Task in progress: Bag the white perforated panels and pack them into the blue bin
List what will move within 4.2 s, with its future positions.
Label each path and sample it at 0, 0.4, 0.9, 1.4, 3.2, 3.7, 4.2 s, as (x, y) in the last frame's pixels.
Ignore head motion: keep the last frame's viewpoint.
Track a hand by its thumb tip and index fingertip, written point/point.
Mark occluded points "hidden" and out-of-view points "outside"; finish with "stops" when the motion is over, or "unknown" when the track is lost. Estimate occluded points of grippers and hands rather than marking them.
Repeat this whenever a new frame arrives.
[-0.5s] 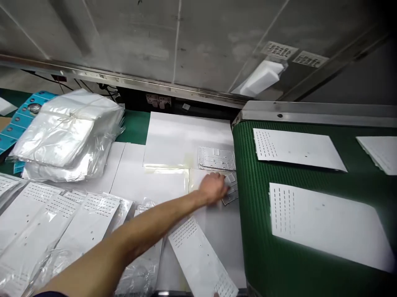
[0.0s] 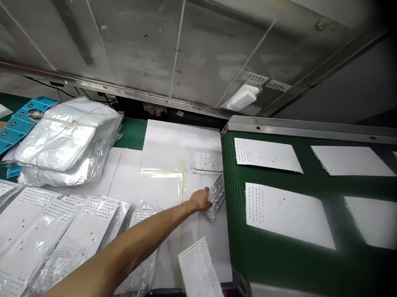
white perforated panel: hidden hidden hidden outside hidden hidden (73, 241)
white perforated panel: (216, 196) (134, 246) hidden outside hidden hidden hidden
left hand: (211, 205)/(209, 194) (121, 234)/(136, 228) outside outside (26, 156)/(33, 156) (14, 149)/(22, 152) outside/(7, 156)

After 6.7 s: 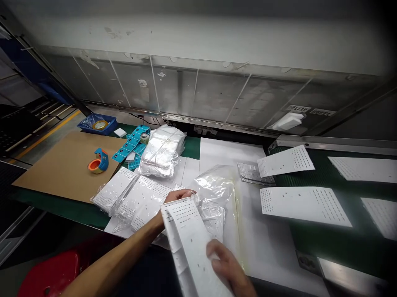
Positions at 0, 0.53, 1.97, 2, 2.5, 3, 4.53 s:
white perforated panel: (194, 247) (201, 247) (175, 253) (175, 255) (199, 260) (225, 255) hidden
white perforated panel: (285, 162) (285, 162) (285, 162) (285, 162) (285, 162) (285, 162) (227, 204)
clear plastic bag: (214, 190) (199, 189) (197, 215) (197, 217) (200, 266) (227, 261) hidden
left hand: (194, 196)/(196, 196) (187, 203)/(192, 202) (167, 226)/(173, 220) (167, 228)/(173, 223) (166, 249)/(176, 250) outside (212, 189)/(214, 190)
right hand: (222, 264)/(218, 260) (214, 241)/(213, 230) unknown

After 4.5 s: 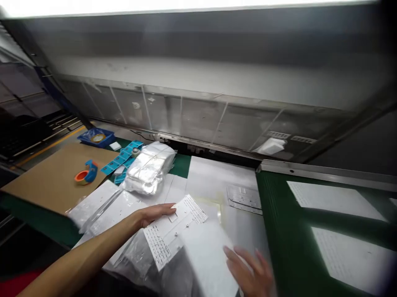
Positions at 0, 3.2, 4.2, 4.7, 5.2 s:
white perforated panel: hidden hidden (158, 248) (149, 241) (145, 244)
clear plastic bag: hidden (136, 164) (174, 202) (166, 187) hidden
left hand: (177, 211)/(183, 212) (138, 171)/(142, 173) (152, 204)/(146, 207) (149, 207)/(156, 203) unknown

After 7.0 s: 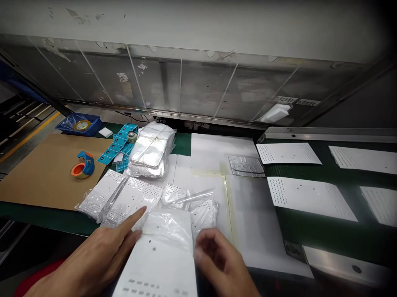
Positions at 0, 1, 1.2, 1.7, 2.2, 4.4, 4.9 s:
white perforated panel: (161, 260) (236, 180) (241, 184) (202, 222) (217, 202) (206, 200) (206, 200)
white perforated panel: (309, 197) (309, 197) (309, 197) (309, 197) (309, 197) (240, 203) (231, 208)
white perforated panel: (288, 153) (288, 153) (288, 153) (288, 153) (288, 153) (248, 155) (242, 153)
clear plastic bag: (174, 216) (236, 178) (241, 184) (203, 224) (217, 199) (206, 200) (206, 200)
left hand: (138, 234)/(148, 212) (218, 166)/(218, 173) (216, 185)/(218, 187) (195, 245)/(195, 255) (206, 199)/(208, 200) (234, 159)/(228, 154) (230, 154)/(227, 154)

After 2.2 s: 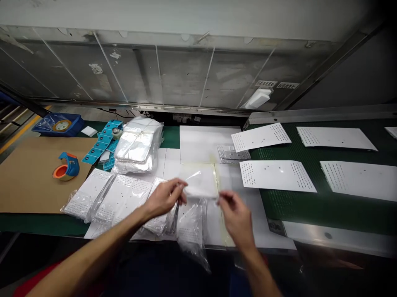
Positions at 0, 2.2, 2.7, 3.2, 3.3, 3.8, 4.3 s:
white perforated panel: (277, 175) (221, 192) (209, 196) (185, 204) (171, 210) (158, 215) (168, 240)
white perforated panel: (261, 137) (223, 146) (213, 146) hidden hidden hidden hidden
left hand: (184, 184)/(188, 186) (220, 147)/(215, 142) (215, 142)/(213, 142) (168, 176)/(184, 187) (155, 185)/(173, 190) (138, 210)/(145, 190) unknown
right hand: (219, 198)/(216, 193) (227, 199)/(229, 194) unknown

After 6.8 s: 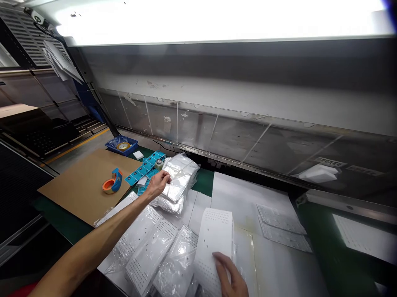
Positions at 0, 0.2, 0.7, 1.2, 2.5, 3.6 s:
white perforated panel: (214, 247) (203, 218) (201, 229) (207, 238) (227, 241) outside
clear plastic bag: (177, 175) (183, 234) (183, 275) outside outside (212, 264)
left hand: (171, 176)/(172, 179) (182, 194)/(183, 199) (188, 227)/(186, 231) (198, 250)/(198, 253) (196, 267)/(196, 260) (184, 259)/(190, 250)
right hand: (217, 254)/(213, 251) (199, 234)/(199, 232) (200, 247)/(198, 250) (203, 268)/(201, 268) (229, 268)/(227, 260) (232, 294)/(230, 281)

